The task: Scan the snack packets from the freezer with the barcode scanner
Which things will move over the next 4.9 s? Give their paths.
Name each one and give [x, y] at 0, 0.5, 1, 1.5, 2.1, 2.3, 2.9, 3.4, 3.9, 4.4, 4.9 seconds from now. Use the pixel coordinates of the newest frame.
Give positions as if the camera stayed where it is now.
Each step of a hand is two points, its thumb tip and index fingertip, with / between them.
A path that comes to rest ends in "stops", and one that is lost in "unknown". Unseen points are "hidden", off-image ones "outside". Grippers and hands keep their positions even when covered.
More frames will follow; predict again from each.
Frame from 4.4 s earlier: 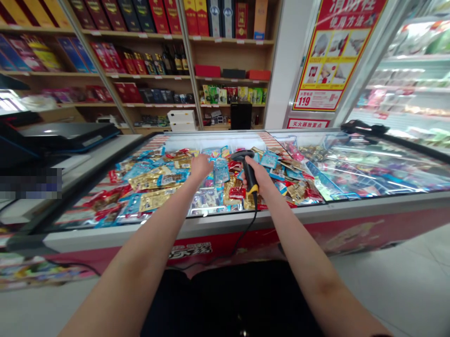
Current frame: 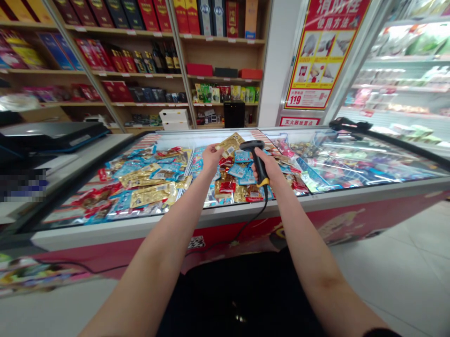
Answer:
black and yellow barcode scanner: [258, 160] [257, 164] [227, 174] [210, 179] [214, 179] [219, 176] [230, 172] [233, 172] [235, 170] [238, 169] [256, 162]
gold snack packet: [231, 145] [236, 155] [244, 154] stops
blue snack packet: hidden hidden hidden [170, 170] [179, 170] [192, 165] [208, 158] [211, 157] [212, 156] [214, 154] [230, 148]
left hand: [225, 149]/[221, 145] [226, 159]/[228, 154] [181, 168]/[180, 162] [178, 173]/[166, 168] [184, 169]/[178, 169] [196, 163]/[187, 164] [210, 159]/[204, 157] [211, 159]/[208, 155] [209, 158]/[208, 155] [214, 157]/[211, 154] [227, 148]/[224, 143]
right hand: [254, 147]/[253, 159] [251, 152]/[250, 163] [220, 165]/[221, 174] [202, 171]/[203, 181] [205, 168]/[208, 179] [210, 165]/[214, 176] [221, 161]/[225, 173] [225, 161]/[228, 174] [225, 160]/[229, 172] [230, 159]/[233, 170] [251, 151]/[251, 162]

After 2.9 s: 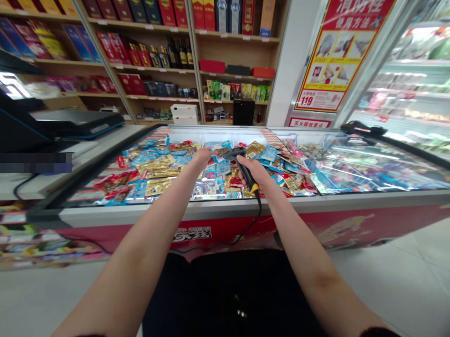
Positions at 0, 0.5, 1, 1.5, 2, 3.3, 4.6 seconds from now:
black and yellow barcode scanner: [243, 167] [246, 166] [247, 165] [250, 164] [268, 159] [218, 174] [237, 161]
blue snack packet: [220, 153] [222, 151] [224, 150] [226, 149] [241, 144] hidden hidden
gold snack packet: hidden hidden hidden hidden hidden [161, 183] [214, 156]
left hand: [222, 153]/[215, 151] [222, 154]/[220, 150] [220, 152]/[219, 149] [225, 152]/[222, 148] [238, 144]/[236, 139] [171, 180]/[166, 169] [212, 154]/[209, 152]
right hand: [235, 155]/[237, 167] [238, 156]/[240, 168] [239, 155]/[241, 166] [243, 154]/[245, 164] [264, 148]/[263, 158] [210, 163]/[215, 175] [232, 149]/[232, 160]

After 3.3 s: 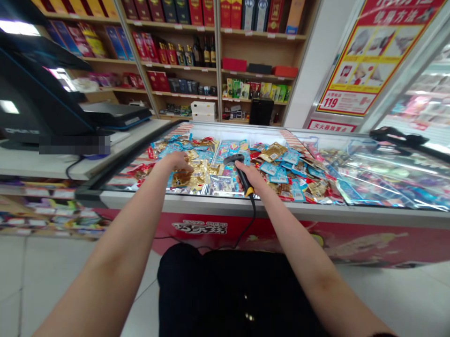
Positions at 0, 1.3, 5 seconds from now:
black and yellow barcode scanner: [240, 171] [260, 160] [273, 159]
gold snack packet: [183, 175] [236, 153] [258, 152]
left hand: [193, 173]/[188, 162] [233, 152]/[230, 149] [246, 154]/[246, 150]
right hand: [233, 160]/[237, 172] [256, 147]/[254, 159] [265, 149]/[266, 157]

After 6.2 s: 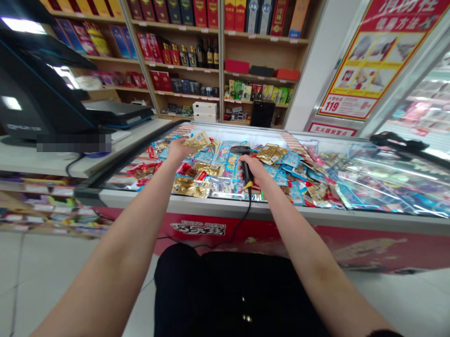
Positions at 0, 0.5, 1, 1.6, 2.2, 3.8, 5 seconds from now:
black and yellow barcode scanner: [245, 163] [261, 157] [268, 159] [267, 159] [267, 158] [294, 165] [295, 159]
gold snack packet: [196, 143] [232, 149] [238, 149] [237, 149] [233, 148] [267, 151] hidden
left hand: [196, 152]/[191, 147] [232, 154]/[230, 151] [237, 153]/[236, 150] [236, 153]/[234, 150] [232, 152]/[230, 150] [270, 173]/[260, 156] [276, 174]/[265, 153]
right hand: [239, 158]/[240, 161] [253, 155]/[257, 161] [260, 156]/[265, 164] [259, 156]/[263, 164] [258, 156]/[262, 164] [286, 160]/[290, 166] [289, 154]/[288, 157]

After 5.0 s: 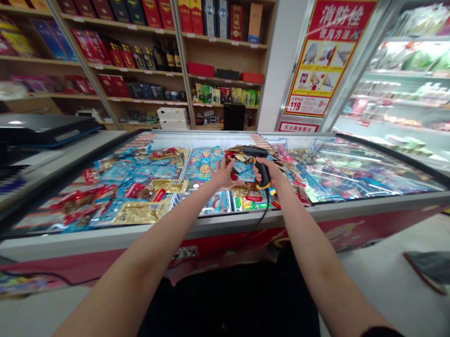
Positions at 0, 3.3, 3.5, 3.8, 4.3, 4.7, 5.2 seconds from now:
black and yellow barcode scanner: [261, 164] [224, 178] [225, 177] [234, 170] stops
blue snack packet: hidden [186, 164] [194, 164] [207, 162] stops
left hand: [246, 181]/[233, 159] [183, 169]/[178, 169] unknown
right hand: [254, 159]/[254, 163] [218, 173]/[218, 179] [217, 170]/[220, 176] [224, 164]/[229, 168] [225, 166]/[231, 177] stops

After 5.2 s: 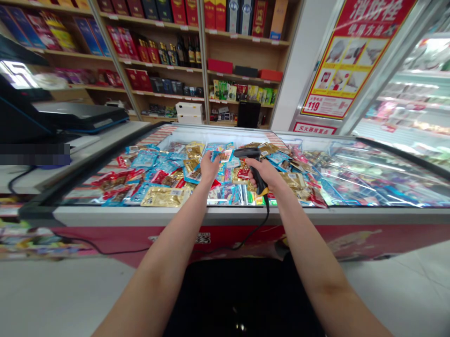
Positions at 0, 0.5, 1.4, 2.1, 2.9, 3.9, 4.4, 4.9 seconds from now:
black and yellow barcode scanner: [253, 166] [267, 165] [275, 167] [235, 172] [233, 172] [235, 174] [239, 174] [280, 163]
blue snack packet: [223, 155] [230, 152] [253, 162] hidden hidden hidden hidden hidden
blue snack packet: hidden [196, 174] [196, 174] [194, 178] [210, 160] [212, 158] [215, 158] [256, 148]
left hand: [217, 157]/[217, 157] [224, 152]/[222, 154] [246, 160]/[245, 154] [201, 180]/[194, 176] [211, 161]/[208, 162] [207, 158]/[207, 160] [213, 158]/[211, 157] [254, 147]/[250, 146]
right hand: [244, 160]/[250, 171] [258, 157]/[264, 164] [269, 160]/[272, 166] [227, 167]/[232, 174] [218, 166]/[229, 172] [222, 174]/[231, 178] [227, 172]/[236, 174] [271, 158]/[277, 164]

